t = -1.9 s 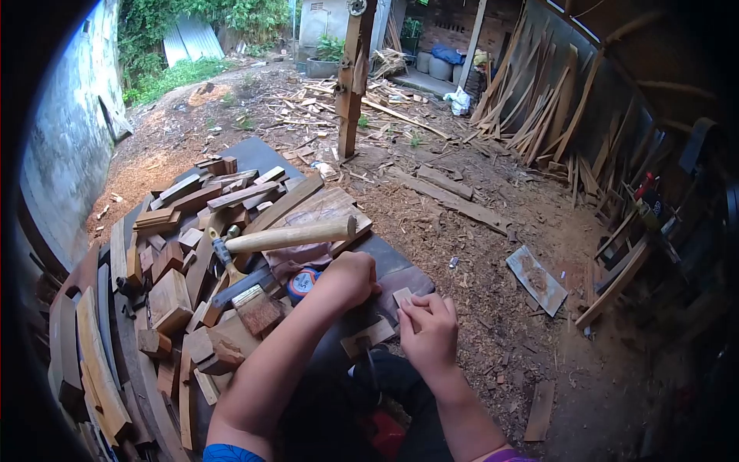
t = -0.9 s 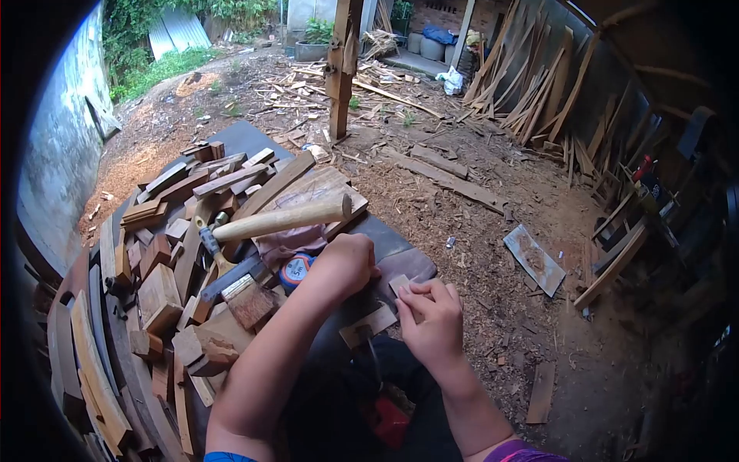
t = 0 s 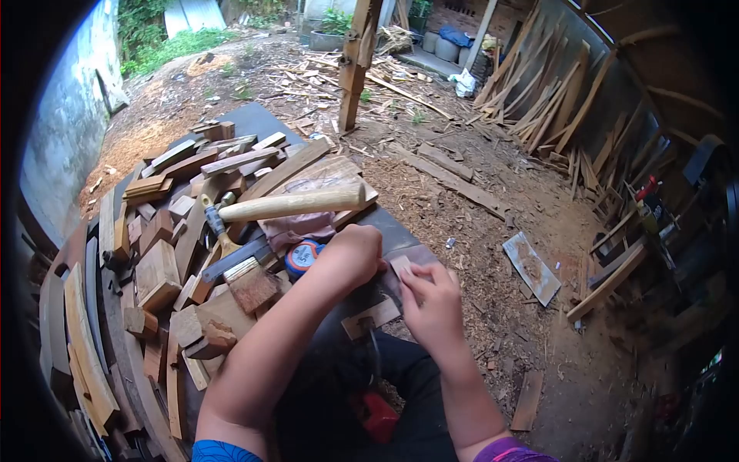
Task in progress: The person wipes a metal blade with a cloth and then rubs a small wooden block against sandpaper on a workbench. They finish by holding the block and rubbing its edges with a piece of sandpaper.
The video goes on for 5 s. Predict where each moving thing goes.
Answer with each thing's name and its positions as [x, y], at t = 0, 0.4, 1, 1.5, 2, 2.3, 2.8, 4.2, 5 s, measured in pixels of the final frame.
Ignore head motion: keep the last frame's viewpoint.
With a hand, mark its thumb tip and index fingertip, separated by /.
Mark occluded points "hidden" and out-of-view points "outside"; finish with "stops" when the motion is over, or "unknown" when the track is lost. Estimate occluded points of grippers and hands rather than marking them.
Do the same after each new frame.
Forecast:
small pale wooden block: [403, 269] [397, 246] [400, 264] [400, 261] [397, 258] [394, 250] [397, 247] [411, 262] [400, 249]
purplish-brown sandpaper piece: [409, 260] [391, 262] [413, 257] [417, 255] [418, 254] [412, 247] [412, 249] [406, 267] [391, 266]
right hand: [405, 287]/[402, 274] [399, 263]/[399, 251] [406, 286]/[406, 277] [399, 280]/[401, 273] [399, 279]/[401, 268] [397, 265]/[400, 255] [398, 264]/[397, 253] [411, 281]/[412, 269] [400, 272]/[395, 256]

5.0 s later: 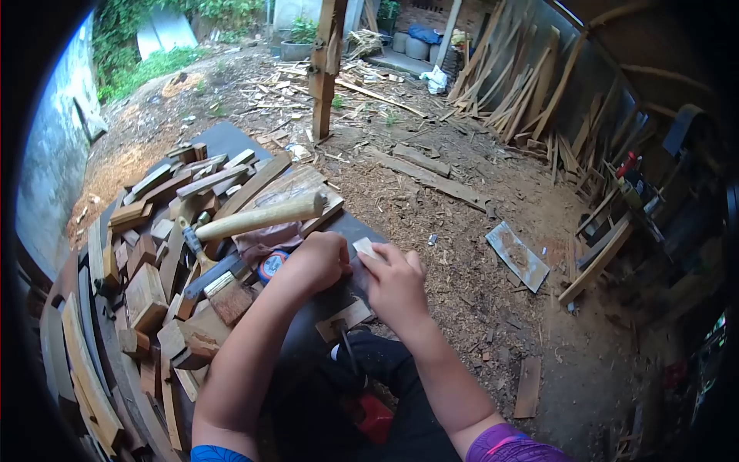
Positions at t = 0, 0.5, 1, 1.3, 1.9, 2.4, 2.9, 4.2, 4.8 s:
small pale wooden block: [366, 251] [357, 246] [357, 250] [375, 277] [368, 261] [360, 248] [360, 250] [378, 264] [366, 245]
purplish-brown sandpaper piece: [360, 268] [356, 268] [358, 273] [376, 265] [373, 266] [359, 270] [357, 272] [367, 273] [363, 277]
right hand: [368, 273]/[362, 258] [364, 269]/[355, 252] [363, 268]/[355, 252] [385, 298]/[372, 280] [377, 284]/[364, 266] [364, 261]/[358, 252] [362, 262]/[358, 253] [388, 266]/[386, 256] [361, 252]/[367, 243]

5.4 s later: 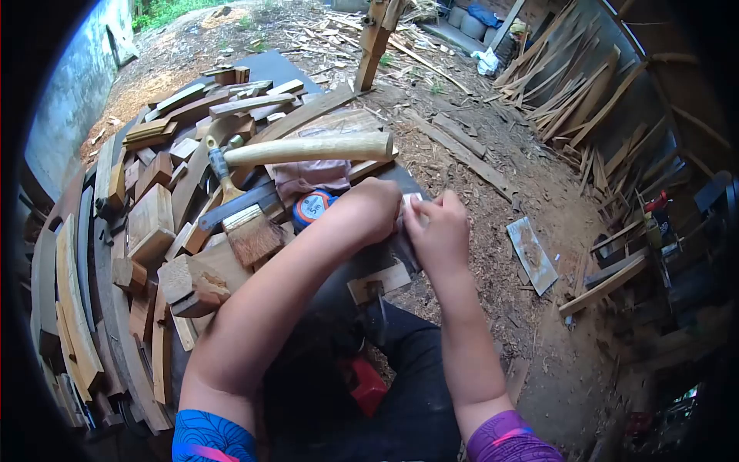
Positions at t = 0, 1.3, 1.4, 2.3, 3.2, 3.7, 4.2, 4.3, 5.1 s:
small pale wooden block: [413, 204] [421, 223] [411, 201] [421, 225] [421, 244] [426, 248] [424, 248] [419, 225] [446, 236]
purplish-brown sandpaper piece: [404, 237] [408, 236] [409, 245] [412, 232] [423, 229] [424, 231] [426, 231] [411, 235] [419, 235]
right hand: [413, 220]/[420, 213] [415, 230]/[421, 225] [410, 208]/[415, 203] [416, 232]/[422, 227] [414, 250]/[425, 248] [415, 253]/[422, 249] [416, 255]/[422, 251] [415, 239]/[421, 233] [435, 228]/[438, 214]

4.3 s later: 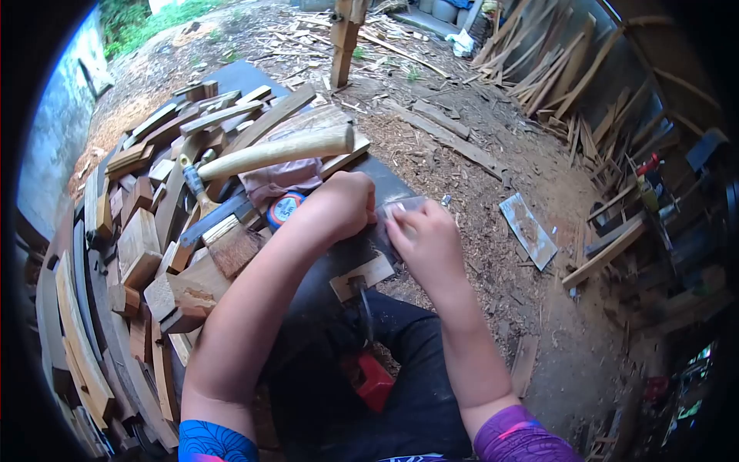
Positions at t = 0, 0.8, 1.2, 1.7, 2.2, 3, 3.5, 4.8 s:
small pale wooden block: [396, 214] [422, 222] [407, 218] [429, 197] [400, 230] [452, 187] [441, 232] [405, 218]
purplish-brown sandpaper piece: [390, 225] [398, 225] [395, 225] [399, 223] [394, 224] [405, 223] [406, 222] [394, 223]
right hand: [393, 228]/[399, 221] [410, 215]/[412, 200] [398, 238]/[398, 215] [414, 214]/[420, 206] [388, 248]/[396, 234] [436, 201]/[443, 197] [446, 228]/[442, 206] [393, 218]/[408, 204]

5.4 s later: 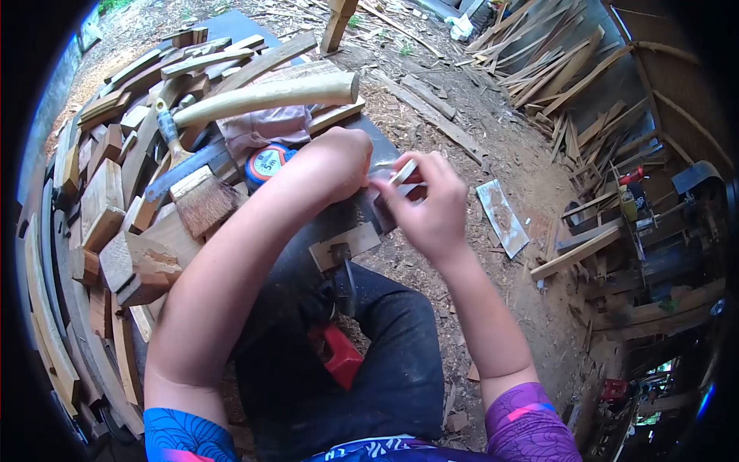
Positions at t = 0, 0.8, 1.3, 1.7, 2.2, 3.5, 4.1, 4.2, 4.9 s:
small pale wooden block: [400, 177] [416, 183] [449, 185] [420, 222] [458, 246] [460, 285] [466, 313] [451, 313] [450, 317]
purplish-brown sandpaper piece: [382, 199] [403, 193] [404, 192] [396, 190] [365, 193] hidden [282, 241] stops
left hand: [360, 184]/[355, 173] [355, 179]/[351, 171] [357, 180]/[352, 172] [358, 183]/[351, 173] [364, 185]/[354, 174] [443, 316]/[472, 257] [409, 304]/[393, 305] [381, 287]/[370, 285] [299, 266]/[288, 257]
right hand: [381, 180]/[401, 170] [391, 184]/[415, 175] [431, 181]/[450, 179] [398, 220]/[421, 211] [472, 246]/[467, 233] [461, 286]/[454, 271] [468, 304]/[460, 317] [454, 309]/[456, 321] [450, 311]/[452, 322]

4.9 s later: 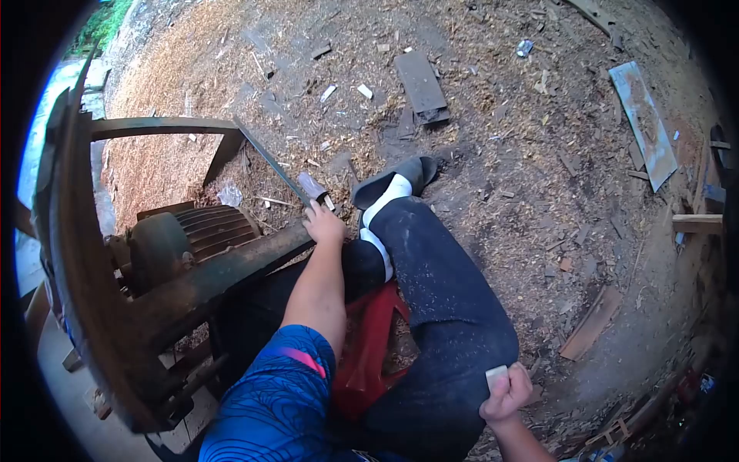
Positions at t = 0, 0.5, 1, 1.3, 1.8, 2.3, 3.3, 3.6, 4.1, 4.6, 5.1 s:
small pale wooden block: [498, 380] [497, 379] [497, 401] outside outside outside outside outside outside outside outside
purplish-brown sandpaper piece: [312, 187] [319, 191] [466, 391] outside outside outside outside outside outside outside outside
left hand: [334, 220]/[320, 208] [323, 202]/[309, 194] [449, 393]/[453, 376] outside outside outside outside outside outside outside outside
right hand: [498, 377]/[501, 384] [498, 378]/[501, 384] [504, 409]/[503, 391] outside outside outside outside outside outside outside outside

